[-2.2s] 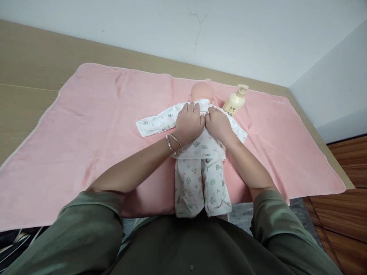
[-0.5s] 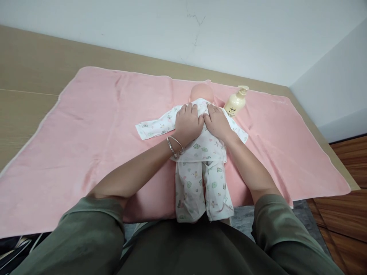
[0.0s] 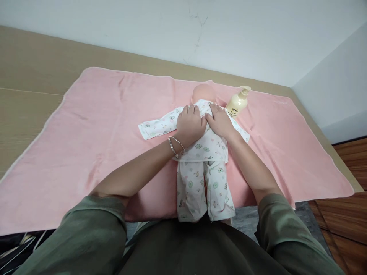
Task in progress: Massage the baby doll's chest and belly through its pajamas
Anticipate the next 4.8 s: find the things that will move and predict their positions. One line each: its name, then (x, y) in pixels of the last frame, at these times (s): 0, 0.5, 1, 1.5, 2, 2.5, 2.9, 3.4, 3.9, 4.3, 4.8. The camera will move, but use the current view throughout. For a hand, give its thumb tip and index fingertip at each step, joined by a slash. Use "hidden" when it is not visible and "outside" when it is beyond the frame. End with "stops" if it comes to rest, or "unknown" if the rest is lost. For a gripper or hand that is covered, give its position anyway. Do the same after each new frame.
right hand: (206, 113)/(207, 106) (207, 111)/(206, 113) (207, 116)/(206, 115) (205, 115)/(205, 109) (206, 114)/(205, 105) (206, 114)/(207, 105) (206, 115)/(208, 103) (207, 116)/(205, 115) (206, 114)/(206, 109) (205, 114)/(208, 104) (206, 115)/(207, 104)

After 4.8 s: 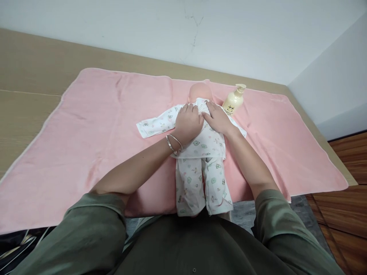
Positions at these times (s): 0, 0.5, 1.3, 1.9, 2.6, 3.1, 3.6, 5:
right hand: (203, 113)/(205, 102) (202, 113)/(204, 106) (200, 113)/(204, 103) (201, 114)/(205, 102) (201, 114)/(205, 102) (203, 115)/(202, 114) (203, 115)/(204, 116) (203, 112)/(205, 110)

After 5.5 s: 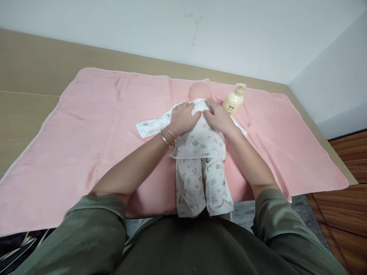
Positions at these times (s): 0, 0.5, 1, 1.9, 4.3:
left hand: (199, 112)/(197, 108) (198, 112)/(194, 103) (197, 113)/(193, 105) (219, 73)/(227, 80) (186, 107)/(246, 118)
right hand: (204, 111)/(203, 102) (208, 109)/(203, 94) (205, 114)/(200, 103) (228, 95)/(228, 85) (176, 151)/(169, 108)

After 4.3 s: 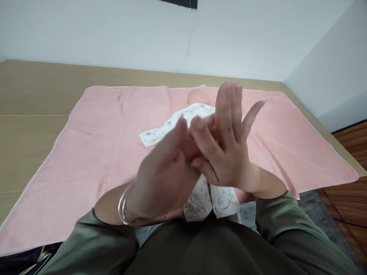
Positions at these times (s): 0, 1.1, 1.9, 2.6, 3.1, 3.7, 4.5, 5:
left hand: (183, 116)/(239, 120) (191, 118)/(195, 110) (197, 120)/(197, 111) (197, 118)/(196, 110) (198, 121)/(198, 113) (197, 120)/(193, 111) (199, 122)/(196, 112) (195, 117)/(193, 110)
right hand: (178, 156)/(169, 118) (197, 122)/(193, 112) (202, 118)/(204, 112) (202, 123)/(206, 122) (203, 119)/(207, 120) (202, 118)/(204, 110) (203, 116)/(205, 115) (203, 120)/(202, 115)

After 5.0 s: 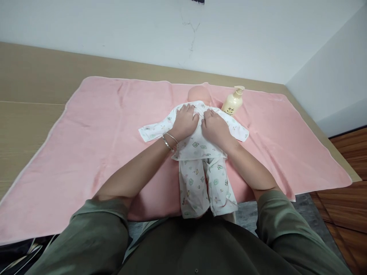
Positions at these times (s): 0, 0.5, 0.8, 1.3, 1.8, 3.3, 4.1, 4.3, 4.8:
right hand: (205, 119)/(204, 114) (205, 117)/(202, 113) (204, 115)/(205, 107) (204, 117)/(200, 114) (203, 115)/(204, 106) (203, 119)/(205, 113) (205, 114)/(203, 112) (204, 114)/(204, 107) (202, 116)/(204, 106)

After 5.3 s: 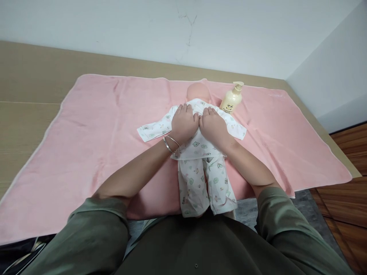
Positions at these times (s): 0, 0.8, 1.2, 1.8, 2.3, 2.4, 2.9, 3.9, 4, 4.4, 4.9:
left hand: (195, 114)/(192, 106) (197, 114)/(193, 105) (197, 117)/(195, 106) (197, 114)/(196, 106) (195, 114)/(195, 106) (195, 114)/(195, 107) (195, 115)/(197, 109) (198, 116)/(196, 113) (198, 116)/(196, 114) (197, 113)/(195, 109) (197, 113)/(194, 108)
right hand: (200, 117)/(201, 110) (201, 115)/(200, 111) (203, 114)/(204, 106) (203, 112)/(203, 104) (202, 112)/(202, 102) (202, 112)/(202, 102) (201, 116)/(200, 107) (203, 111)/(204, 104) (203, 111)/(204, 106) (202, 113)/(201, 115) (201, 112)/(202, 105)

